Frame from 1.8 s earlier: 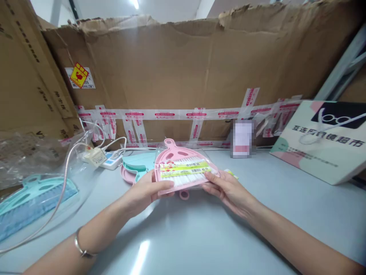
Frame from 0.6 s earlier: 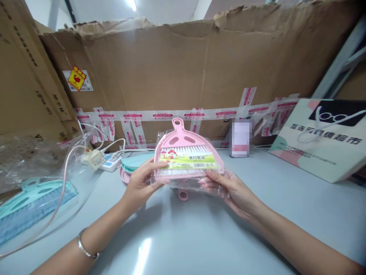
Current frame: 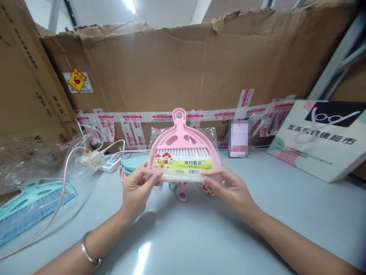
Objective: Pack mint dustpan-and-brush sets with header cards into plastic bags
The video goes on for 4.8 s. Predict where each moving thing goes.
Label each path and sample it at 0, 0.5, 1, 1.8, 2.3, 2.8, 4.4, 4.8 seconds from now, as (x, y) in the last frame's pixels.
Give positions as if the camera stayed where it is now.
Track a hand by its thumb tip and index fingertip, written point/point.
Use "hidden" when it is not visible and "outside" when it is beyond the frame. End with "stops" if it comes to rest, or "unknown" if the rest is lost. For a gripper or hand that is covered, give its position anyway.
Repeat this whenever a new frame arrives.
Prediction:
bagged pink dustpan-and-brush set: (183, 152) (181, 159) (183, 162) hidden hidden (299, 188) stops
mint dustpan: (135, 161) (135, 161) (135, 161) (135, 161) (141, 164) (139, 154) (168, 182) (166, 174)
mint brush with blue bristles: hidden hidden hidden (175, 165) (175, 165) (175, 165) hidden (230, 127)
left hand: (161, 172)/(158, 178) (167, 176)/(152, 162) (162, 172)/(158, 158) (153, 166)/(161, 173) (138, 172)/(142, 174) (128, 155)/(136, 154) (151, 160)/(156, 156) (145, 158)/(146, 145)
right hand: (204, 185)/(202, 176) (210, 170)/(225, 148) (206, 170)/(201, 166) unknown

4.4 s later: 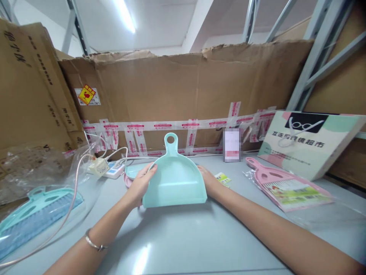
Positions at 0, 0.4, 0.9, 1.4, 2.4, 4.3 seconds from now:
mint dustpan: (174, 180) (172, 173) (175, 180) (183, 189) (191, 197) (184, 194)
mint brush with blue bristles: hidden (223, 135) (188, 181) (186, 186) (189, 193) (182, 190)
left hand: (158, 163)/(161, 161) (153, 162)/(152, 151) (168, 171)/(170, 160) (168, 171)/(171, 163) (178, 180)/(179, 170) (172, 175)/(175, 171)
right hand: (190, 178)/(187, 180) (236, 138)/(238, 138) (198, 162)/(197, 163) (196, 169)/(193, 169) (189, 171)/(187, 175) (198, 169)/(198, 166)

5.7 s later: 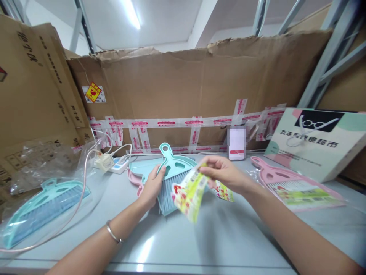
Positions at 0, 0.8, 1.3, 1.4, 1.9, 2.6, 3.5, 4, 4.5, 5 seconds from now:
mint dustpan: (174, 177) (173, 172) (179, 171) (178, 172) (188, 163) (207, 147) (178, 185) (178, 179) (182, 171) (185, 167)
mint brush with blue bristles: (174, 173) (172, 169) (175, 168) (175, 169) (184, 161) (204, 145) (174, 182) (174, 176) (179, 168) (182, 164)
green-yellow header card: (190, 192) (175, 177) (182, 177) (184, 178) (192, 169) (210, 152) (187, 183) (184, 181) (189, 173) (190, 173)
clear plastic bag: hidden hidden hidden hidden hidden (145, 169) (153, 150) (166, 153) (171, 153) (171, 156)
left hand: (166, 165)/(169, 166) (170, 172)/(163, 159) (174, 173)/(165, 160) (173, 172)/(166, 161) (108, 135)/(97, 140) (135, 189)/(146, 191) (145, 163)/(146, 165) (168, 176)/(173, 174) (175, 182)/(182, 179) unknown
right hand: (201, 167)/(201, 170) (199, 163)/(205, 163) (185, 174)/(181, 170) (185, 175)/(182, 169) (192, 167)/(191, 162) (209, 154)/(210, 148) (188, 177)/(184, 174) (186, 177)/(181, 175) (188, 174)/(185, 169) (190, 171)/(188, 167)

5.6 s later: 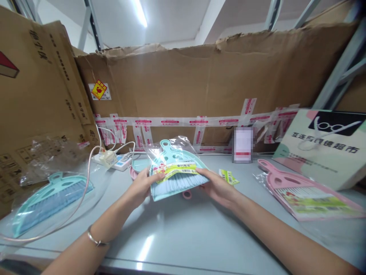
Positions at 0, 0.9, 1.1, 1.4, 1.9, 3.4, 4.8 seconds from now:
mint dustpan: (176, 170) (181, 163) (182, 160) (184, 154) (180, 149) (180, 155) hidden
mint brush with blue bristles: (175, 168) (180, 160) (181, 158) (182, 152) (180, 146) (179, 152) hidden
green-yellow header card: (176, 170) (182, 161) (183, 160) (186, 156) (182, 158) (180, 165) hidden
clear plastic bag: (174, 159) (181, 164) (182, 166) (183, 164) (180, 151) (180, 157) hidden
left hand: (169, 175)/(167, 168) (169, 176)/(168, 168) (168, 170)/(166, 173) (169, 201)/(165, 154) (159, 171)/(160, 173) (166, 171)/(147, 151) (161, 165)/(168, 167)
right hand: (196, 168)/(193, 169) (194, 170)/(194, 173) (195, 167)/(196, 177) (202, 164)/(202, 173) (205, 172)/(202, 165) (194, 170)/(205, 151) unknown

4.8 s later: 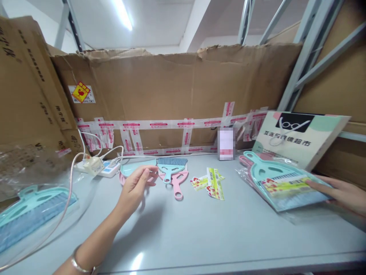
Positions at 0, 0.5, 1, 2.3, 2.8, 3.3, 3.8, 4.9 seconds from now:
mint dustpan: (136, 168) (139, 168) (123, 158) (157, 182) (154, 189) (158, 184) (170, 189) (179, 195)
mint brush with blue bristles: (171, 167) (171, 167) (171, 167) hidden (171, 162) (194, 161) (176, 188) (179, 192)
left hand: (151, 169)/(158, 170) (147, 182)/(145, 178) (108, 164)/(112, 157) (149, 171)/(156, 163) (147, 175)/(154, 166) (152, 170)/(158, 161) (163, 164)/(171, 166) (174, 175)/(178, 170)

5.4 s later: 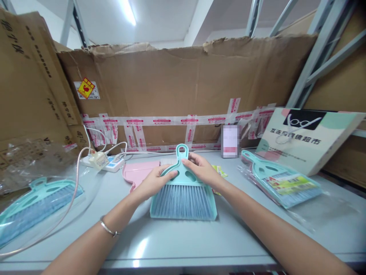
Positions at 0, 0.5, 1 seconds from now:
mint dustpan: (183, 192) (176, 176) (172, 173)
mint brush with blue bristles: (183, 189) (175, 173) (171, 170)
left hand: (178, 171)/(181, 168) (169, 165)/(168, 156) (166, 162)/(164, 154)
right hand: (181, 159)/(181, 161) (185, 172)/(181, 166) (215, 171)/(221, 167)

